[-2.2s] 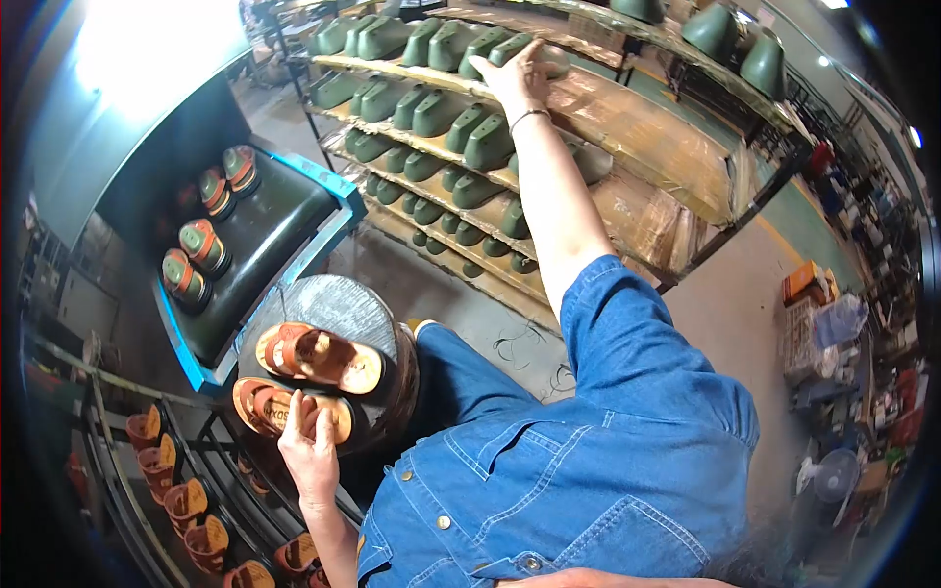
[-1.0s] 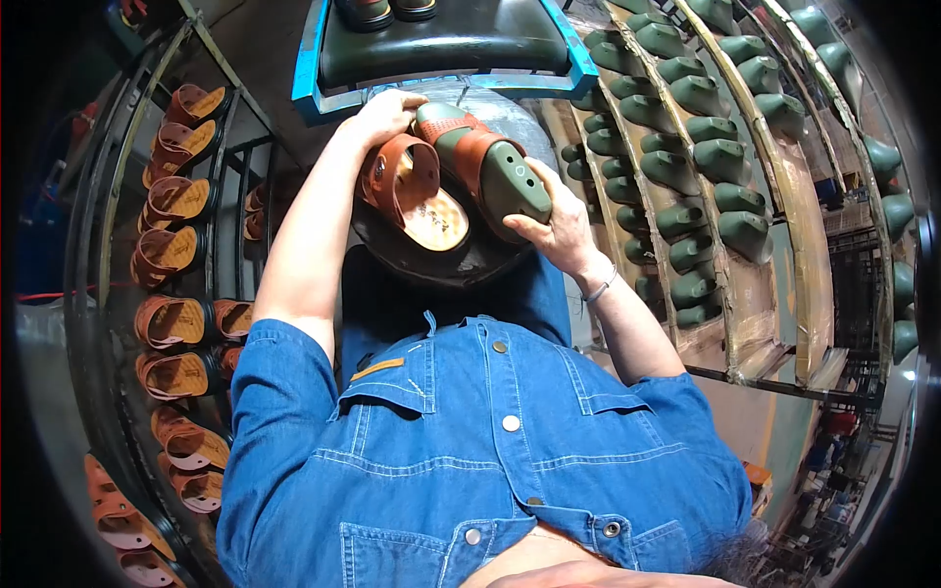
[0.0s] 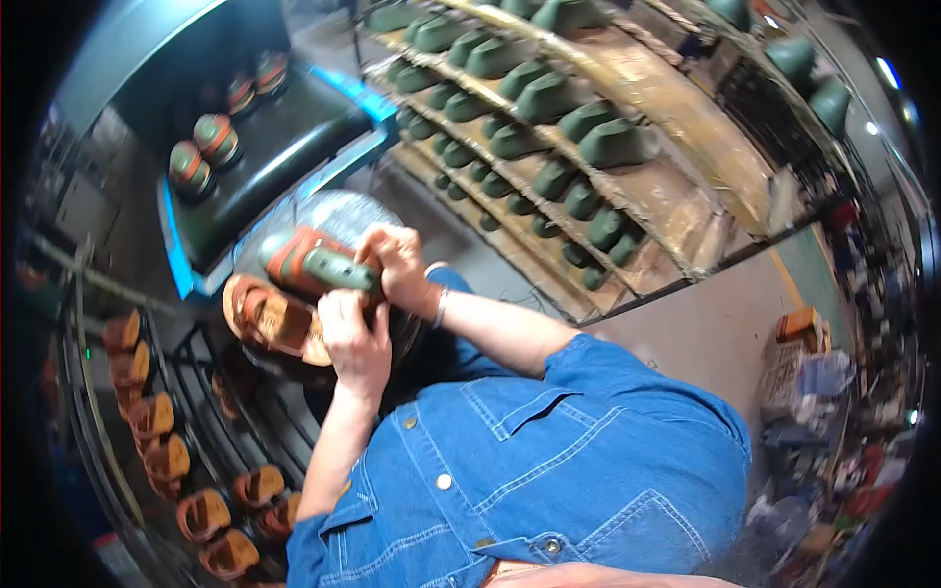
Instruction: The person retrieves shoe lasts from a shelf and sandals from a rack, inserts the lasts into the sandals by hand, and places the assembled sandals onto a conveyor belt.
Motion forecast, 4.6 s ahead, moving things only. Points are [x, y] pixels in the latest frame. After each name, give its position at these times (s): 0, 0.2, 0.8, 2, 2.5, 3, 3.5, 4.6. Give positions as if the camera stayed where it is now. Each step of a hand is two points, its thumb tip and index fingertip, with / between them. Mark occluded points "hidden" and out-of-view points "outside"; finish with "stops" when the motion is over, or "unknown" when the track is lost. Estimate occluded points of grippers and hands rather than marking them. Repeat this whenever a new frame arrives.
brown leather sandal: [313, 268] [330, 273] [311, 268] [311, 268] [311, 268] [316, 208] [286, 95] [289, 102]
brown leather sandal: [276, 319] [276, 319] [276, 319] [254, 338] [266, 324] [276, 241] [261, 123] [250, 122]
brown leather sandal: [121, 332] [121, 332] [121, 332] [121, 332] [121, 332] [121, 332] [121, 332] [179, 310]
brown leather sandal: [129, 369] [129, 369] [129, 369] [129, 369] [129, 369] [129, 369] [129, 369] [149, 348]
green shoe last: [326, 266] [330, 270] [319, 263] [319, 263] [319, 263] [324, 214] [284, 91] [283, 90]
green shoe last: [566, 13] [566, 13] [578, 10] [246, 345] [268, 331] [280, 243] [255, 115] [242, 106]
left hand: [379, 305]/[362, 297] [374, 317]/[362, 307] [253, 372]/[248, 366] [314, 373]/[271, 354] [340, 365]/[315, 364] [313, 299]/[294, 282] [190, 289]/[171, 285] [186, 356]/[188, 357]
right hand: [372, 237]/[363, 261] [388, 193]/[375, 205] [591, 1]/[594, 3] [289, 342]/[272, 322] [301, 324]/[295, 332] [324, 296]/[328, 255] [266, 134]/[276, 120] [361, 275]/[352, 260]

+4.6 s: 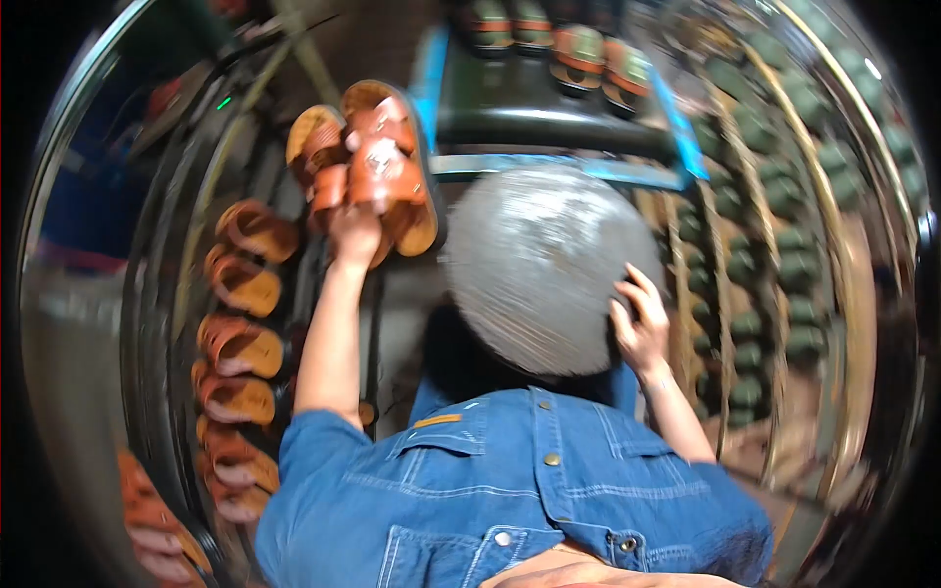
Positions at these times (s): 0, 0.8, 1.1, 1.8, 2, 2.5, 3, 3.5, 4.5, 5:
brown leather sandal: [390, 162] [582, 263] [582, 263] [584, 252] stops
brown leather sandal: [326, 169] [558, 284] [547, 308] [547, 308] [547, 308] [547, 308] [551, 274] [529, 254] [520, 281] [486, 277]
green shoe last: hidden [857, 185] [874, 227] [610, 273] [605, 274] [601, 259] stops
green shoe last: [842, 163] [842, 163] [842, 163] [842, 163] [842, 163] [842, 163] [842, 163] [840, 156] [543, 301] [509, 285]
left hand: [362, 208]/[363, 210] [568, 338]/[566, 284] [475, 217]/[486, 205] [526, 202]/[530, 187] [522, 190]/[532, 178] [631, 327]/[629, 296] [588, 348]/[599, 331] [453, 305]/[451, 293] [485, 193]/[488, 180] [539, 353]/[504, 298]
right hand: [615, 306]/[620, 288] [832, 168]/[870, 186] [885, 255]/[874, 237] [621, 331]/[643, 268] [610, 327]/[643, 265] [659, 291]/[639, 257] [780, 229]/[782, 217] [827, 140]/[859, 163] [539, 338]/[567, 290] [549, 314]/[538, 282]

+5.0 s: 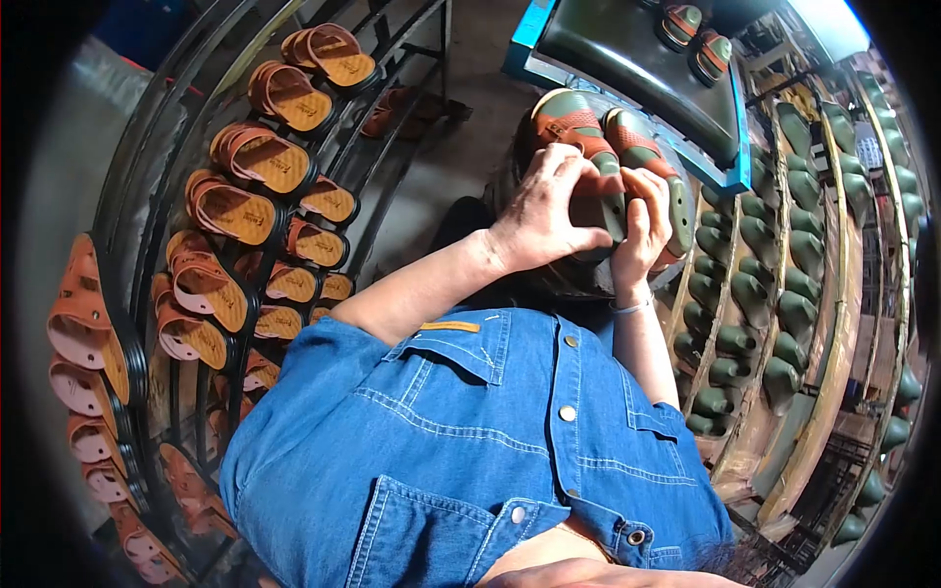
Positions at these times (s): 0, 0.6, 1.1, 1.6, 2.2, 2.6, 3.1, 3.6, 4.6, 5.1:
brown leather sandal: [644, 169] [644, 169] [644, 169] [665, 71] outside stops
brown leather sandal: [573, 154] [573, 159] [582, 162] [616, 61] outside stops
brown leather sandal: [329, 56] [329, 56] [329, 56] [329, 56] [329, 63] [455, 86] [571, 217] [564, 200] [665, 99] [665, 99]
brown leather sandal: [291, 96] [291, 96] [291, 96] [291, 96] [279, 94] [410, 62] [558, 186] [554, 175] [660, 112] [657, 79]
green shoe last: [662, 188] [662, 188] [662, 188] [669, 76] outside stops
green shoe last: [591, 169] [591, 167] [601, 179] [628, 64] outside stops
wheeled metal rack with wooden shelves: [794, 287] [794, 287] [794, 287] [794, 287] [794, 287] [794, 287] [777, 370] [772, 360] [789, 294] [789, 294]
left hand: [603, 236]/[595, 171] [598, 253]/[602, 221] [594, 256]/[600, 240] [546, 146]/[549, 123] [327, 53]/[300, 83] [452, 84]/[437, 88] [583, 231]/[569, 213] [582, 210]/[566, 190] [681, 167]/[679, 140] [644, 95]/[653, 89]
right hand: [630, 200]/[627, 171] [660, 215]/[634, 179] [646, 261]/[662, 250] [621, 101]/[648, 101] [681, 177]/[683, 167] [777, 349]/[786, 344] [826, 385]/[836, 385] [827, 395]/[824, 391] [853, 226]/[868, 260] [870, 241]/[865, 246]

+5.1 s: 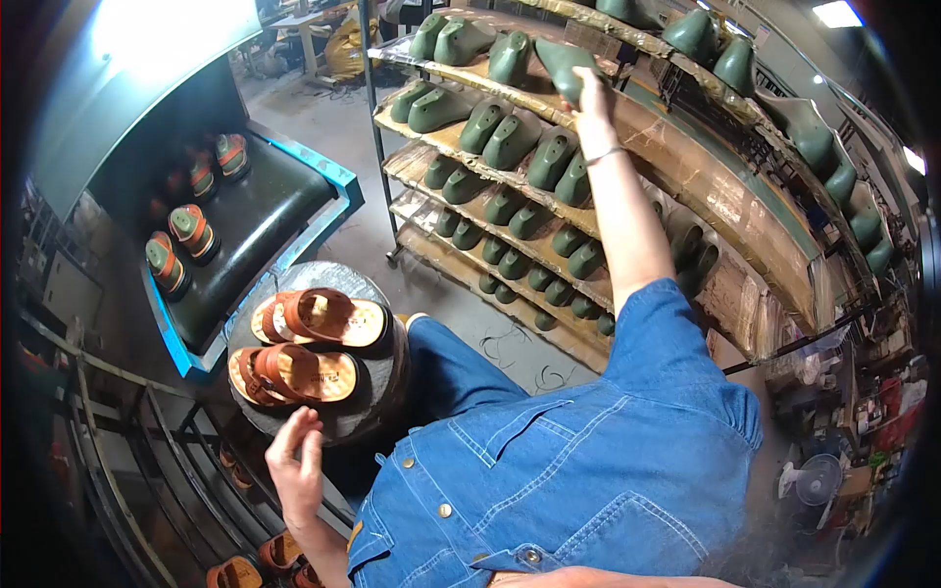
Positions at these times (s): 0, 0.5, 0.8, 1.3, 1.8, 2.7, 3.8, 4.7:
brown leather sandal: [321, 319] [321, 319] [305, 311] [317, 313] [325, 323] [351, 336] stops
brown leather sandal: [294, 375] [294, 375] [294, 375] [294, 375] [294, 375] [326, 403] [331, 396] [315, 407]
green shoe last: [568, 69] [437, 281] [352, 304] [334, 314] [343, 316] [361, 331] stops
green shoe last: [509, 57] [509, 57] [509, 57] [509, 57] [509, 57] [519, 57] [421, 379] [333, 381]
left hand: [314, 435]/[306, 411] [234, 320]/[225, 304] [261, 322]/[262, 307] [253, 320]/[257, 299] [388, 328]/[350, 325] [377, 411]/[361, 400] [261, 370]/[267, 360] [398, 446]/[360, 446]
right hand: [577, 65]/[578, 71] [498, 256]/[462, 234] [385, 314]/[364, 265] [362, 326]/[340, 279] [353, 285]/[327, 288] [512, 62]/[546, 49] [455, 413]/[427, 368] [364, 424]/[340, 404]

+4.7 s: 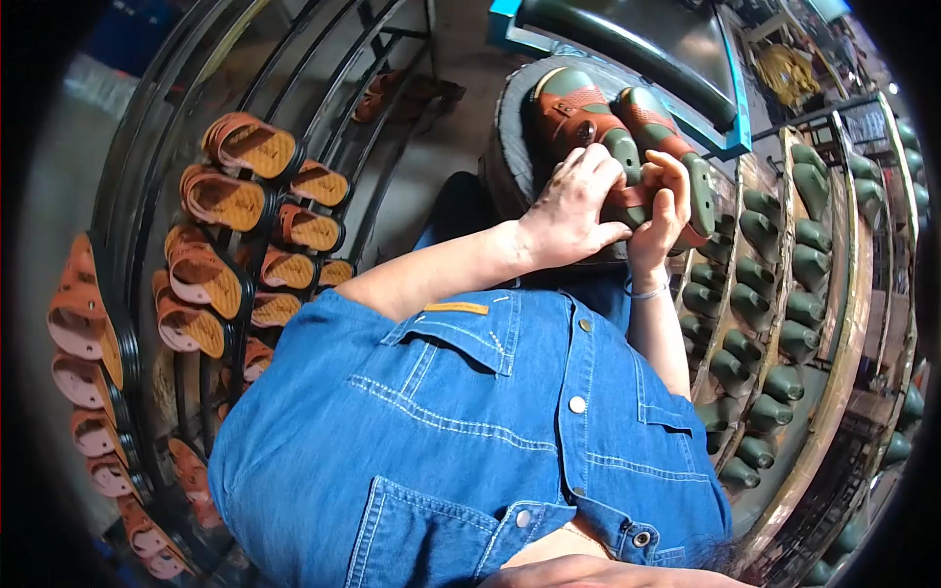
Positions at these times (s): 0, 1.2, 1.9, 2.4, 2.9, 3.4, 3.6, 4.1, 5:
brown leather sandal: [662, 150] [709, 114] [713, 34] stops
brown leather sandal: [581, 129] [657, 87] outside stops
brown leather sandal: [387, 84] [387, 84] [387, 84] [396, 86] [421, 122] [420, 105] [437, 114] [611, 175] [649, 166]
brown leather sandal: [370, 109] [370, 109] [370, 109] [380, 109] [403, 123] [419, 83] [446, 88] [628, 176] [684, 182]
green shoe last: [679, 165] [714, 118] [721, 26] stops
green shoe last: [606, 144] [665, 94] outside stops
green shoe last: [743, 476] [743, 476] [743, 476] [743, 476] [743, 476] [743, 476] [743, 476] [742, 490] [689, 228]
left hand: [621, 228]/[620, 185] [651, 132]/[663, 80] [438, 109]/[420, 111] [423, 89]/[400, 99] [427, 117]/[412, 115] [408, 108]/[407, 109] [432, 99]/[435, 97] [607, 168]/[596, 151] [623, 104]/[633, 95]
right hand: [664, 187]/[651, 157] [662, 125]/[695, 122] [538, 129]/[550, 91] [525, 168]/[550, 151] [525, 141]/[535, 115] [575, 167]/[606, 128] [737, 333]/[759, 332] [743, 485]/[742, 482] [698, 276]/[730, 242]

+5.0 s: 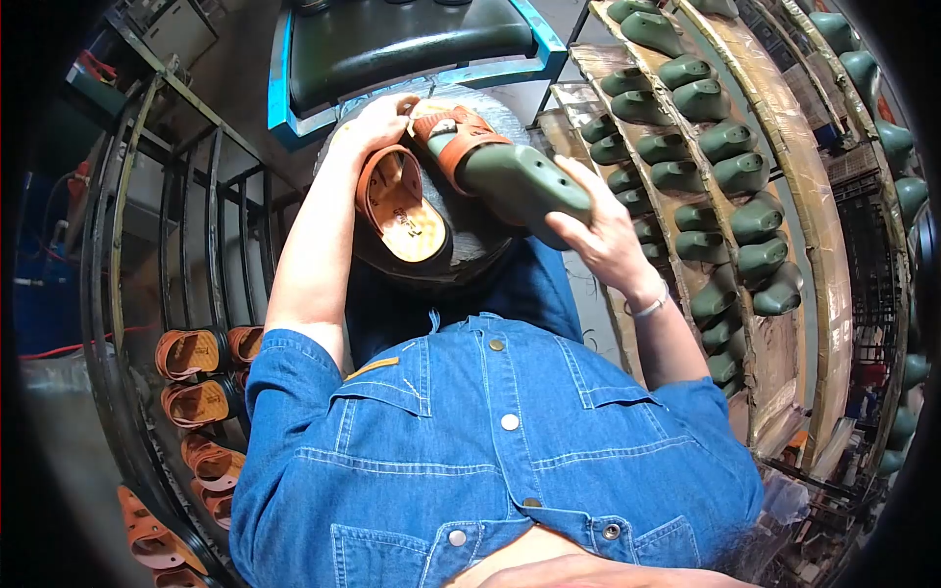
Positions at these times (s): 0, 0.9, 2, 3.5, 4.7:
brown leather sandal: [401, 206] [401, 206] [470, 218] [365, 208] [337, 196]
green shoe last: [518, 182] [493, 147] [486, 156] [486, 156] [474, 146]
green shoe last: [778, 301] [778, 301] [778, 301] [394, 206] [389, 185]
left hand: [410, 116]/[417, 99] [522, 204]/[500, 167] [492, 242]/[488, 217] [342, 124]/[348, 116] [426, 254]/[400, 231]
right hand: [549, 222]/[564, 162] [517, 154]/[507, 120] [686, 212]/[693, 198] [401, 238]/[395, 196] [451, 226]/[459, 218]

